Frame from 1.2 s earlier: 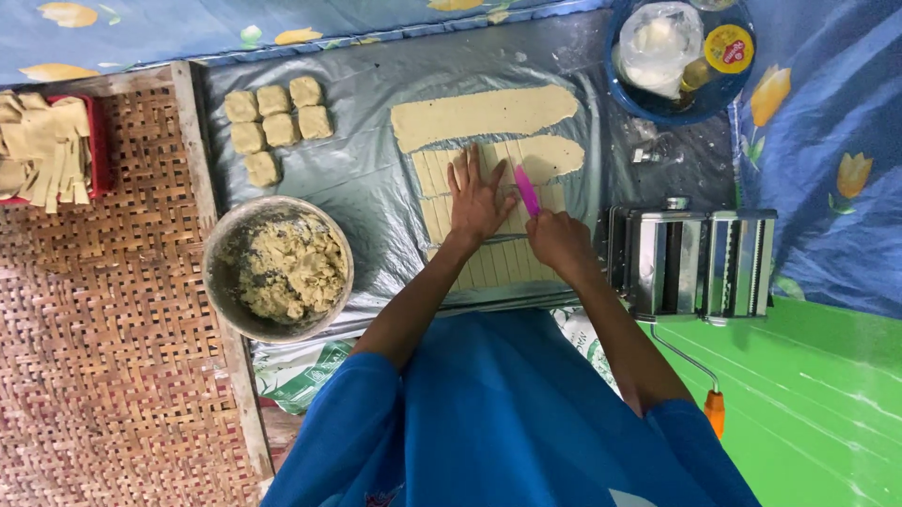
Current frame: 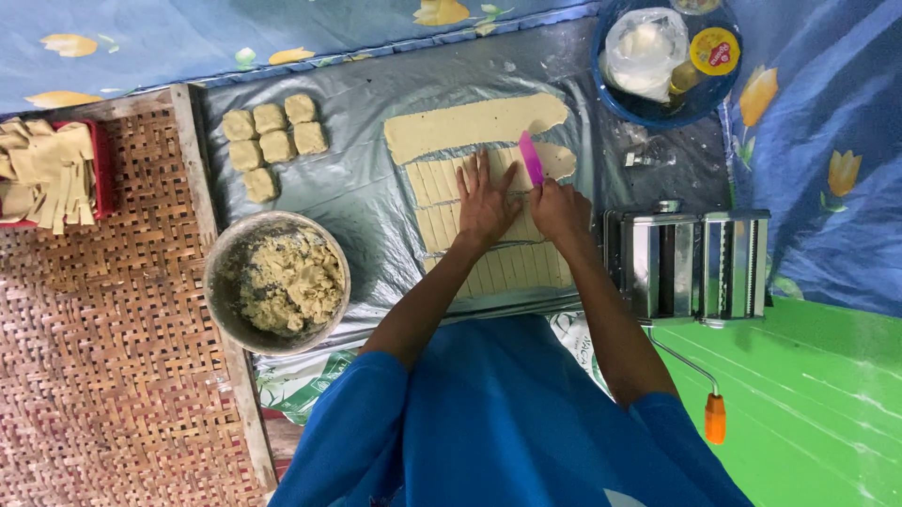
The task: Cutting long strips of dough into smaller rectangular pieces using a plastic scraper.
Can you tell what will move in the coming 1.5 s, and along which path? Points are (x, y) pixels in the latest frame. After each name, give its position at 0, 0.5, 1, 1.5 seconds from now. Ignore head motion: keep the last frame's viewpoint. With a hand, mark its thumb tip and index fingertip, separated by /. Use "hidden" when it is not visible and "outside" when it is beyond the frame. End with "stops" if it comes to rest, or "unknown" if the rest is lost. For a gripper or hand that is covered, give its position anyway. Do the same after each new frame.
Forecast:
right hand: (537, 185)/(546, 197) (536, 187)/(545, 198) (530, 182)/(540, 192) (539, 205)/(548, 216)

